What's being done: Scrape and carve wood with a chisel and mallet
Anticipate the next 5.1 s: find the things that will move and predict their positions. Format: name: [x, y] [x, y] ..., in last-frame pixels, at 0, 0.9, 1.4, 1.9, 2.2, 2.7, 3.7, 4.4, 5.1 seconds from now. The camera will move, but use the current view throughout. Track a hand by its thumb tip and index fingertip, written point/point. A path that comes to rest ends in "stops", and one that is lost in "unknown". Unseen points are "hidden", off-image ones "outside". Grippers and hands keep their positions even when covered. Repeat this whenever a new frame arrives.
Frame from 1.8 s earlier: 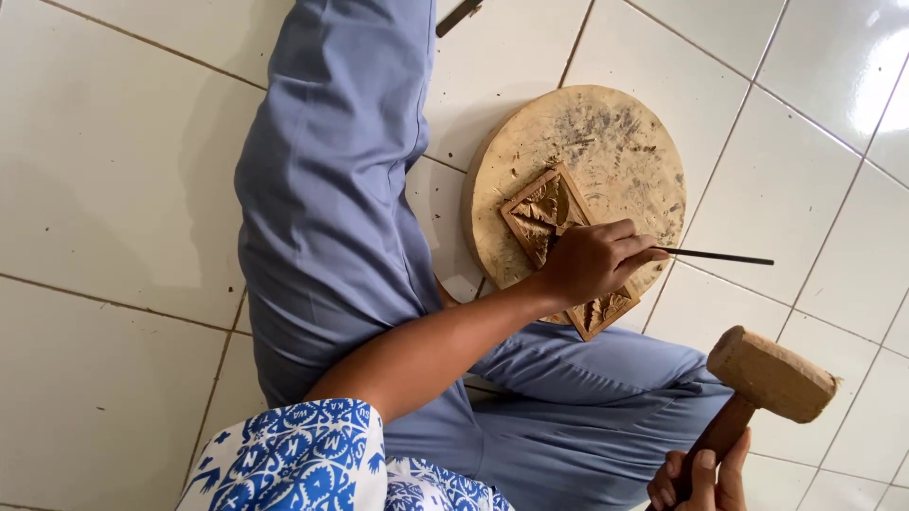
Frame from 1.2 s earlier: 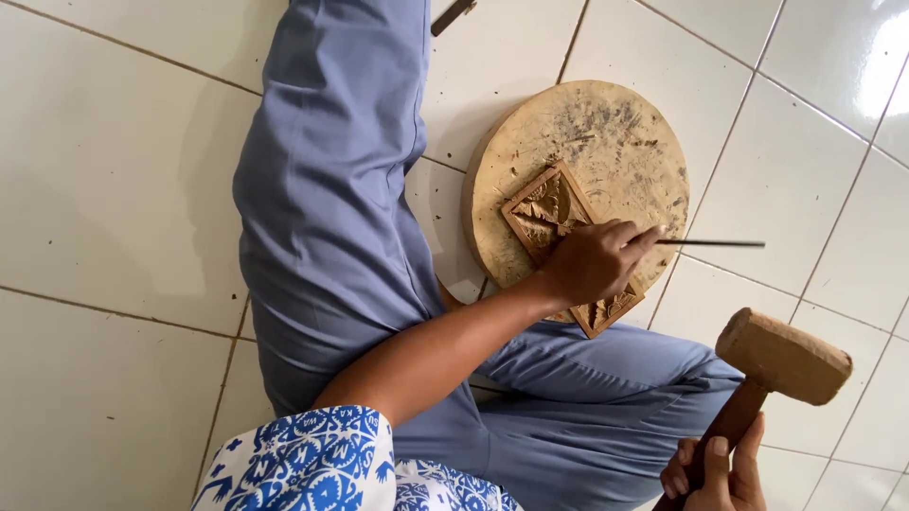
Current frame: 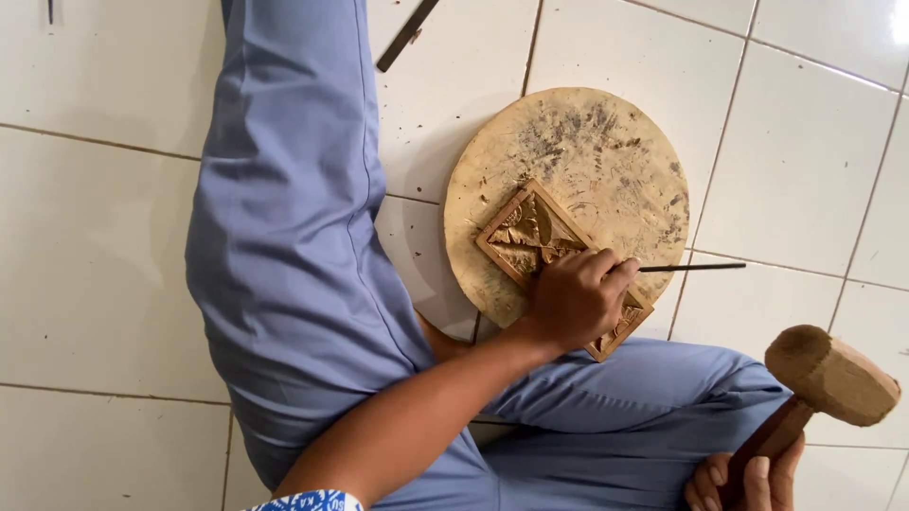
wooden mallet: [810, 400] [801, 402] [845, 345] [907, 241] outside [863, 257] [858, 289] [863, 300] [845, 294]
thin metal chisel: [648, 268] [655, 256] [662, 248] [656, 241] [653, 241] [649, 241] [663, 272] [659, 258] [659, 250]
left hand: [625, 279]/[637, 262] [641, 264]/[640, 245] [639, 262]/[642, 242] [635, 259]/[637, 239] [632, 258]/[635, 234] [631, 255]/[629, 242] [652, 281]/[646, 268] [645, 268]/[643, 249] [647, 264]/[642, 240]
right hand: [761, 465]/[810, 429] [752, 466]/[802, 434] [789, 412]/[845, 377] outside/[902, 360] outside/[891, 381] [859, 346]/[881, 310] [832, 376]/[878, 323] [833, 380]/[878, 332] [817, 377]/[860, 324]

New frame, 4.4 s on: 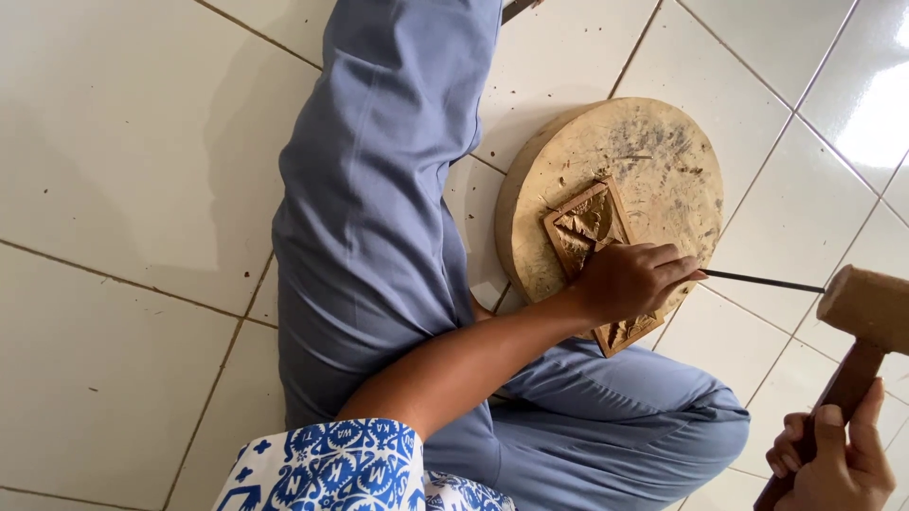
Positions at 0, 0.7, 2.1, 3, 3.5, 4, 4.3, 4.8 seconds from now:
wooden mallet: [868, 345] [857, 337] [846, 329] [833, 320] [851, 332] [866, 331] [812, 338] [763, 351]
thin metal chisel: [710, 273] [707, 266] [707, 273] [706, 267] [702, 263] [700, 261] [696, 292] [704, 278]
left hand: [695, 278]/[696, 262] [692, 276]/[692, 254] [695, 277]/[693, 262] [687, 272]/[694, 262] [691, 274]/[686, 259] [691, 268]/[682, 256] [696, 300]/[690, 282] [686, 283]/[693, 264]
right hand: [825, 403]/[871, 373] [814, 398]/[859, 363] [814, 389]/[847, 351] [803, 384]/[835, 344] [827, 395]/[867, 352] [824, 390]/[862, 354] [762, 393]/[805, 374] [723, 400]/[759, 377]

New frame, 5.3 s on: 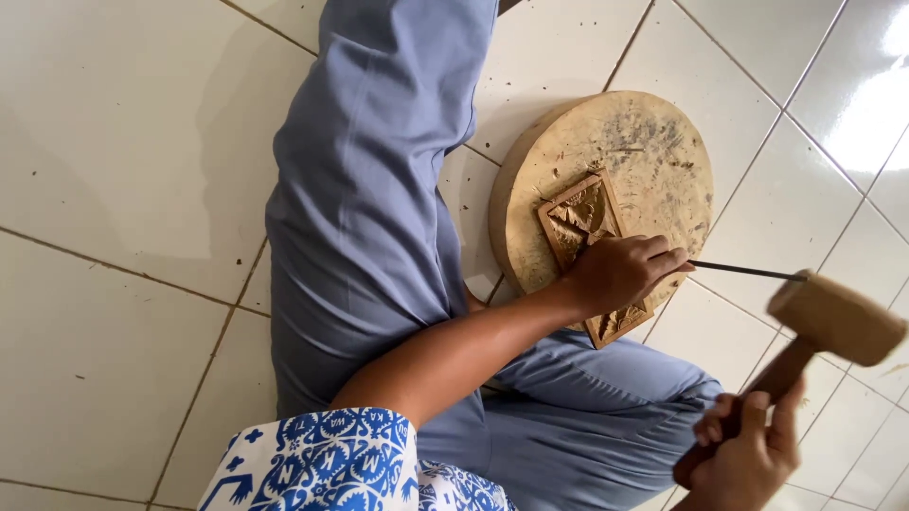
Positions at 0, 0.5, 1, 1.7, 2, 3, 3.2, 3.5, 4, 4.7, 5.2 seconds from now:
wooden mallet: [814, 345] [845, 325] [833, 326] [830, 327] [796, 322] [826, 333] [823, 330] [812, 323] [815, 326] [820, 324] [820, 302]
thin metal chisel: [696, 263] [696, 262] [693, 262] [690, 259] [682, 279] [687, 258] [686, 256] [689, 257] [687, 258] [689, 256] [683, 247]
left hand: [681, 272]/[684, 251] [681, 269]/[677, 254] [683, 270]/[673, 259] [681, 262]/[665, 254] [678, 279]/[675, 262] [681, 265]/[670, 255] [680, 262]/[669, 253] [679, 261]/[667, 251] [678, 263]/[676, 248] [682, 262]/[670, 252] [665, 255]/[677, 238]
right hand: [757, 389]/[798, 368] [801, 384]/[840, 352] [797, 386]/[832, 355] [792, 382]/[828, 350] [751, 369]/[790, 351] [770, 380]/[811, 358] [771, 381]/[806, 353] [769, 374]/[801, 347] [769, 374]/[800, 350] [770, 376]/[805, 350] [778, 358]/[810, 327]

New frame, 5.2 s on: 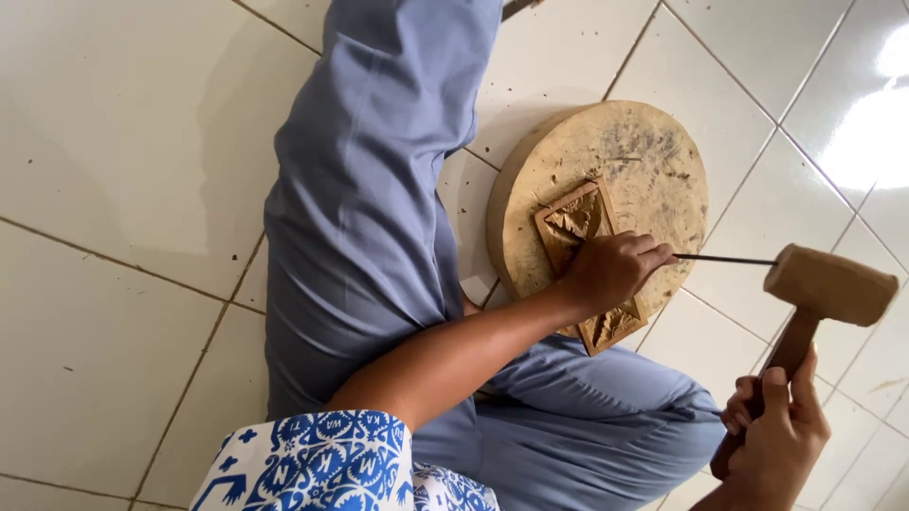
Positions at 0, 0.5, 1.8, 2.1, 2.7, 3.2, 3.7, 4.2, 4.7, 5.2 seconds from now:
wooden mallet: [812, 312] [812, 285] [717, 277] [717, 277] [717, 277] [717, 277] [721, 271] [847, 332] [834, 347] [835, 339]
thin metal chisel: [679, 255] [673, 242] [711, 277] [709, 287] [710, 287] [709, 286] [695, 278] [697, 281] [693, 264] [694, 263]
left hand: [660, 263]/[673, 247] [647, 252]/[668, 237] [695, 283]/[696, 275] [700, 289]/[699, 280] [700, 288]/[699, 280] [697, 286]/[692, 276] [674, 279]/[687, 264] [674, 277]/[686, 273] [673, 267]/[683, 255] [672, 263]/[685, 254]
right hand: [770, 367]/[802, 337] [779, 349]/[809, 317] unknown

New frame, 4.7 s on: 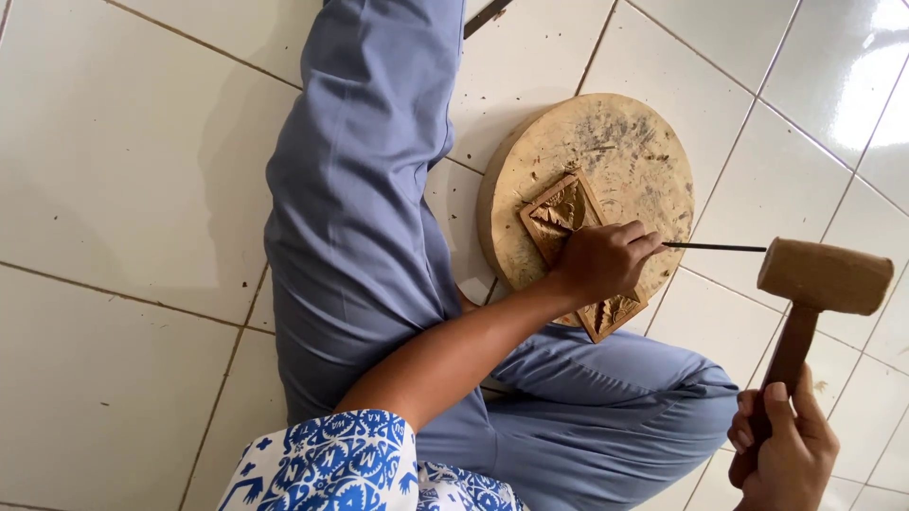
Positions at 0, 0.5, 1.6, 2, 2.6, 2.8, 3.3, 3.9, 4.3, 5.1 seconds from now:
wooden mallet: [808, 308] [806, 300] [818, 280] [819, 286] [799, 249] [802, 250] [827, 283] [821, 275] [798, 265] [793, 253]
thin metal chisel: [670, 244] [672, 243] [670, 238] [666, 231] [660, 220] [664, 224] [670, 241] [667, 232] [663, 225] [661, 218]
left hand: [651, 250]/[660, 237] [650, 246]/[662, 236] [640, 247]/[658, 232] [648, 238]/[655, 228] [626, 232]/[648, 212] [631, 235]/[653, 215] [655, 247]/[656, 238] [651, 239]/[650, 230] [649, 236]/[650, 220] [642, 234]/[649, 214]
right hand: [773, 383]/[774, 369] [777, 374]/[775, 364] [779, 354]/[784, 337] [780, 358]/[785, 341] [776, 326]/[776, 305] [779, 329]/[780, 307] [794, 357]/[800, 338] [786, 353]/[783, 356] [776, 347]/[783, 324] [776, 338]/[780, 317]

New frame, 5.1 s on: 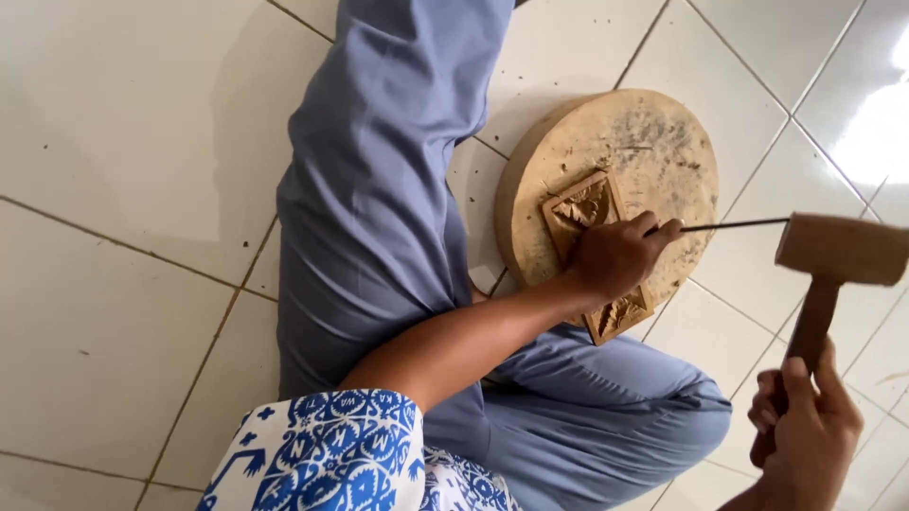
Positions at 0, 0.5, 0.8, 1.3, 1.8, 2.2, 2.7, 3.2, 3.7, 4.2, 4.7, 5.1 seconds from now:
wooden mallet: [828, 281] [845, 295] [831, 285] [833, 284] [829, 276] [849, 294] [833, 282] [823, 270] [852, 256] [860, 318] [818, 357] [767, 330]
thin metal chisel: [687, 229] [689, 241] [685, 235] [684, 234] [686, 240] [683, 239] [683, 232] [681, 228] [672, 223] [673, 287] [659, 260] [790, 133]
left hand: [665, 242]/[675, 223] [659, 246]/[676, 237] [663, 244]/[677, 232] [654, 242]/[673, 225] [657, 248]/[674, 237] [661, 247]/[677, 232] [663, 242]/[675, 229] [653, 244]/[671, 221] [646, 241]/[665, 215] [654, 277]/[661, 277] [645, 265]/[651, 250] [698, 193]/[674, 160]
right hand: [793, 363]/[798, 342] [793, 363]/[808, 345] [783, 359]/[795, 337] [789, 359]/[806, 331] [790, 357]/[797, 333] [802, 370]/[811, 356] [792, 363]/[805, 339] [797, 352]/[812, 328] [816, 338]/[834, 306] [806, 381]/[810, 375] [755, 406]/[756, 411] [720, 392]/[742, 367]

